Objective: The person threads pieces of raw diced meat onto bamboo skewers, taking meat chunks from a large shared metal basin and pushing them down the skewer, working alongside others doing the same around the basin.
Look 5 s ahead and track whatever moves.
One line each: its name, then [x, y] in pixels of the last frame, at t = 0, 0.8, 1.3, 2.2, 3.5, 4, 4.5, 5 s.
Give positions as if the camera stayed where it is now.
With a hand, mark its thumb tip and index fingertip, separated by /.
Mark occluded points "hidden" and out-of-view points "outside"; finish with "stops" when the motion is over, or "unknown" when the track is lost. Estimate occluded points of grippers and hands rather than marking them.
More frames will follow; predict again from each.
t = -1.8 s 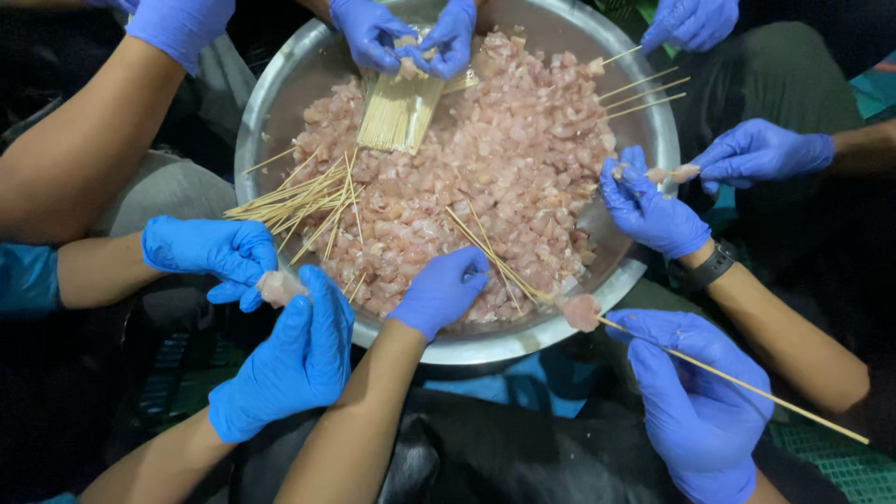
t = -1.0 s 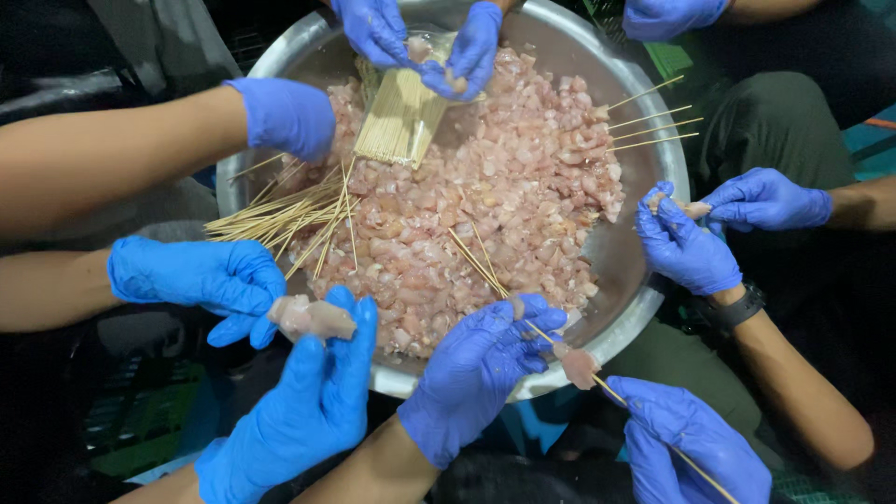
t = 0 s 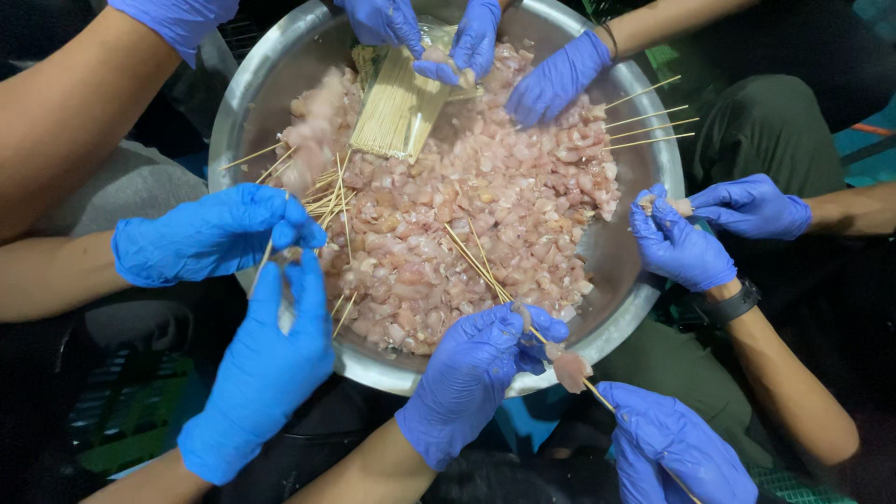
bamboo skewer: [610, 407] [636, 381] [629, 407] [570, 354] hidden [367, 363] stops
bamboo skewer: hidden hidden hidden hidden hidden [465, 287] [504, 318] [784, 408]
pink raw meat chunk: [570, 370] [553, 335] [538, 330] [499, 289] hidden hidden hidden hidden
small raw meat chunk: [519, 314] [513, 324] [504, 323] hidden hidden hidden hidden hidden
left hand: [515, 318]/[546, 326] [547, 365]/[556, 327] [530, 348]/[541, 339] [376, 307]/[375, 305] [377, 326]/[384, 309] [471, 337]/[474, 333] [456, 340]/[461, 334] [495, 367]/[492, 360]
right hand: [666, 207]/[655, 191] [660, 222]/[664, 198] [658, 215]/[658, 195] [657, 211]/[644, 195] [582, 268]/[589, 261] [486, 320]/[492, 316] [565, 342]/[568, 330] [697, 416]/[695, 395]

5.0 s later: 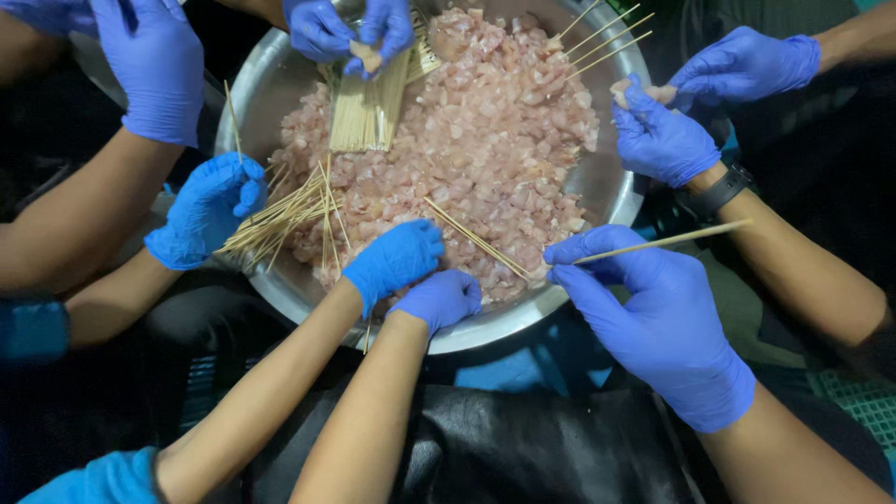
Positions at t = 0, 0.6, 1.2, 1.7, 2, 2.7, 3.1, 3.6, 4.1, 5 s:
bamboo skewer: [641, 246] [632, 271] [587, 263] [577, 252] [573, 259] [598, 246] [584, 301] [510, 320] [534, 322] [516, 326]
pale raw meat strip: hidden hidden hidden hidden hidden hidden [440, 252] [422, 248] [460, 262] [417, 246]
left hand: [474, 306]/[474, 301] [479, 290]/[474, 289] [458, 287]/[472, 262] [443, 279]/[450, 266] [454, 294]/[456, 283] [454, 273]/[454, 273] [433, 256]/[443, 236] [402, 238]/[417, 235] [398, 248]/[397, 242] [402, 233]/[416, 224]
right hand: [561, 276]/[560, 257] [561, 296]/[559, 275] [545, 286]/[546, 264] [535, 266]/[531, 243] [520, 265]/[519, 243] [531, 274]/[518, 254] [531, 276]/[526, 260] [550, 176]/[541, 167] [528, 222]/[521, 223] [535, 152]/[537, 148]

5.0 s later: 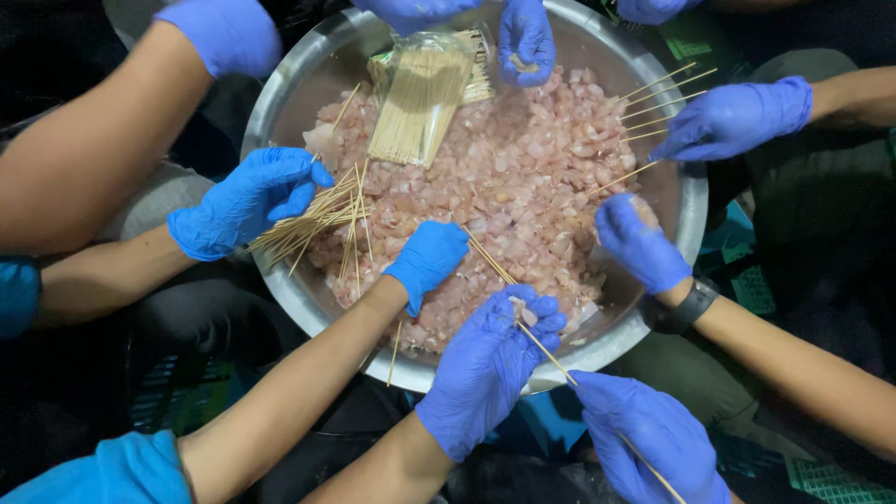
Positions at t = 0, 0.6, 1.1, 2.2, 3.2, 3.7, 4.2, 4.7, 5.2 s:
bamboo skewer: [599, 412] [569, 404] [583, 408] [545, 332] [538, 356] [523, 365] [536, 340] [556, 348] [546, 337]
pale raw meat strip: [522, 312] [499, 308] [496, 315] [498, 282] [485, 310] [490, 316] [516, 299] [530, 301] [514, 284]
left hand: [509, 295]/[521, 286] [487, 294]/[496, 314] [483, 299]/[503, 315] [481, 285]/[513, 273] [463, 283]/[484, 309] [469, 288]/[489, 316] [475, 293]/[529, 288] [510, 303]/[536, 288] [501, 294]/[506, 267]
right hand: [618, 222]/[620, 219] [613, 241]/[608, 231] [607, 261]/[611, 257] [615, 258]/[609, 249] [619, 256]/[608, 246] [634, 242]/[624, 231] [557, 381]/[535, 382] [585, 384]/[550, 388] [569, 375]/[540, 372]

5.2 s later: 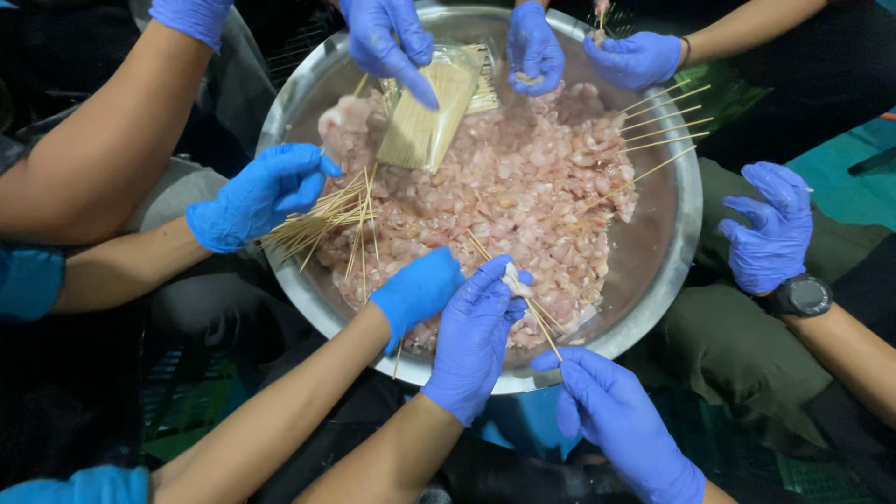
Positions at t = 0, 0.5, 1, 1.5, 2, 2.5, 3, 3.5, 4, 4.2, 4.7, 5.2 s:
bamboo skewer: [546, 333] [552, 335] [566, 328] [616, 344] [626, 362] [627, 338] [576, 337] [566, 336] [563, 342] [557, 344] [548, 345] [561, 328]
pale raw meat strip: [515, 281] [527, 296] [530, 281] [572, 293] [584, 308] [590, 291] [544, 301] [541, 308] [540, 313] [534, 315] [529, 320] [542, 304]
small raw meat chunk: hidden hidden hidden hidden hidden hidden [514, 274] [520, 282] [517, 287] [518, 293] [520, 304] [528, 288]
left hand: [503, 291]/[508, 265] [509, 301]/[524, 286] [519, 305]/[531, 291] [520, 342]/[520, 338] [538, 354]/[531, 346] [539, 313]/[547, 304] [503, 275]/[511, 254] [504, 277]/[510, 269] [505, 282]/[520, 270] [502, 284]/[519, 275] [503, 289]/[518, 283] [507, 291]/[522, 269]
right hand: [568, 371]/[540, 368] [577, 377]/[550, 367] [595, 373]/[564, 367] [656, 400]/[623, 384] [665, 414]/[629, 396] [663, 388]/[637, 364] [610, 395]/[599, 350] [598, 388]/[589, 349] [591, 388]/[581, 356] [584, 390]/[573, 360] [573, 381]/[554, 357] [585, 368]/[568, 351]

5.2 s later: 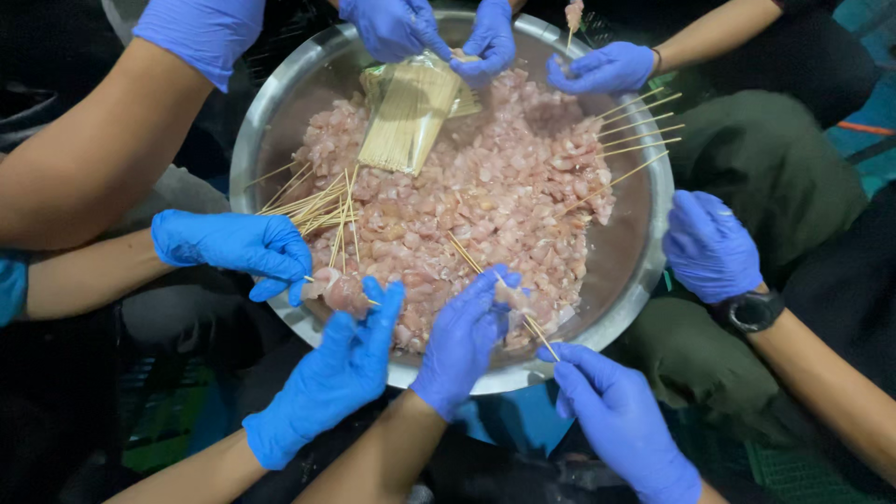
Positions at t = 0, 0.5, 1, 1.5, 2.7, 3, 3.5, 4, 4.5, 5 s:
bamboo skewer: [536, 332] [558, 352] [559, 357] [586, 353] [521, 354] [525, 360] [516, 359] [516, 360] [445, 353] [346, 330]
pale raw meat strip: [518, 308] [543, 323] [545, 332] [575, 327] [494, 331] [498, 334] [490, 330] [491, 323] [414, 311] hidden
small raw meat chunk: [505, 293] [529, 310] [532, 319] hidden [471, 306] [476, 311] [478, 316] [478, 303] [411, 298] hidden
left hand: [485, 296]/[500, 274] [505, 348]/[495, 351] [336, 311]/[345, 294] [523, 325]/[528, 306] [405, 345]/[406, 334] [368, 380]/[360, 374] [337, 325]/[332, 323] [331, 317]/[323, 316] [354, 253]/[350, 253] [319, 247]/[316, 231]
right hand: [558, 370]/[544, 354] [593, 395]/[574, 374] [603, 413]/[579, 383] [630, 413]/[606, 382] [553, 409]/[540, 359] [552, 408]/[539, 359] [544, 404]/[529, 360] [542, 405]/[531, 362] [431, 402]/[416, 376] [298, 390]/[344, 366]

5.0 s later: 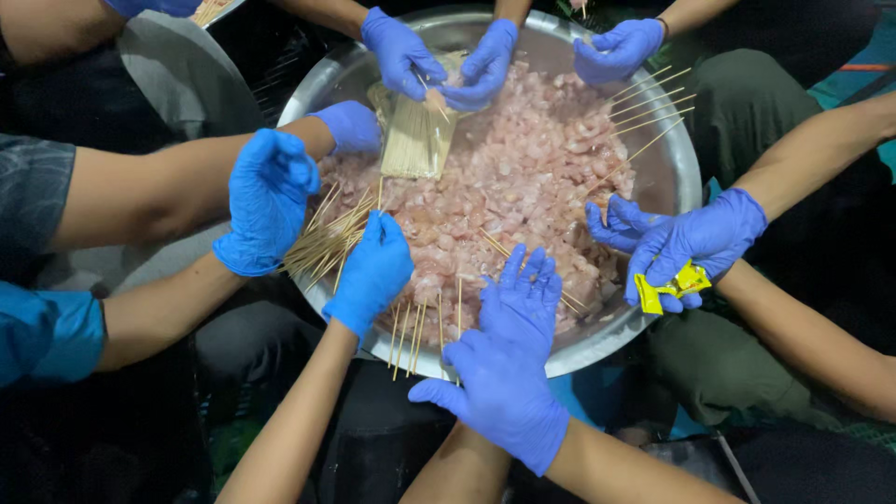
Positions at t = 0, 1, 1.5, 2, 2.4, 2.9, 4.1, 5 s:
bamboo skewer: [441, 329] [434, 347] stops
yellow wrapped candy: [648, 294] [648, 294] [538, 308] [544, 304] [618, 369] [683, 466] outside hidden
left hand: [385, 255]/[379, 240] [437, 252]/[455, 239] [410, 278]/[405, 279] [448, 229]/[447, 212] [515, 303]/[515, 254] [488, 299]/[494, 234] [471, 288]/[501, 278] [484, 293]/[510, 275]
right hand: [422, 391]/[458, 362] [388, 404]/[430, 381] [557, 378]/[573, 370] [539, 315]/[551, 295] [639, 373]/[605, 359] [704, 464]/[648, 455] outside outside

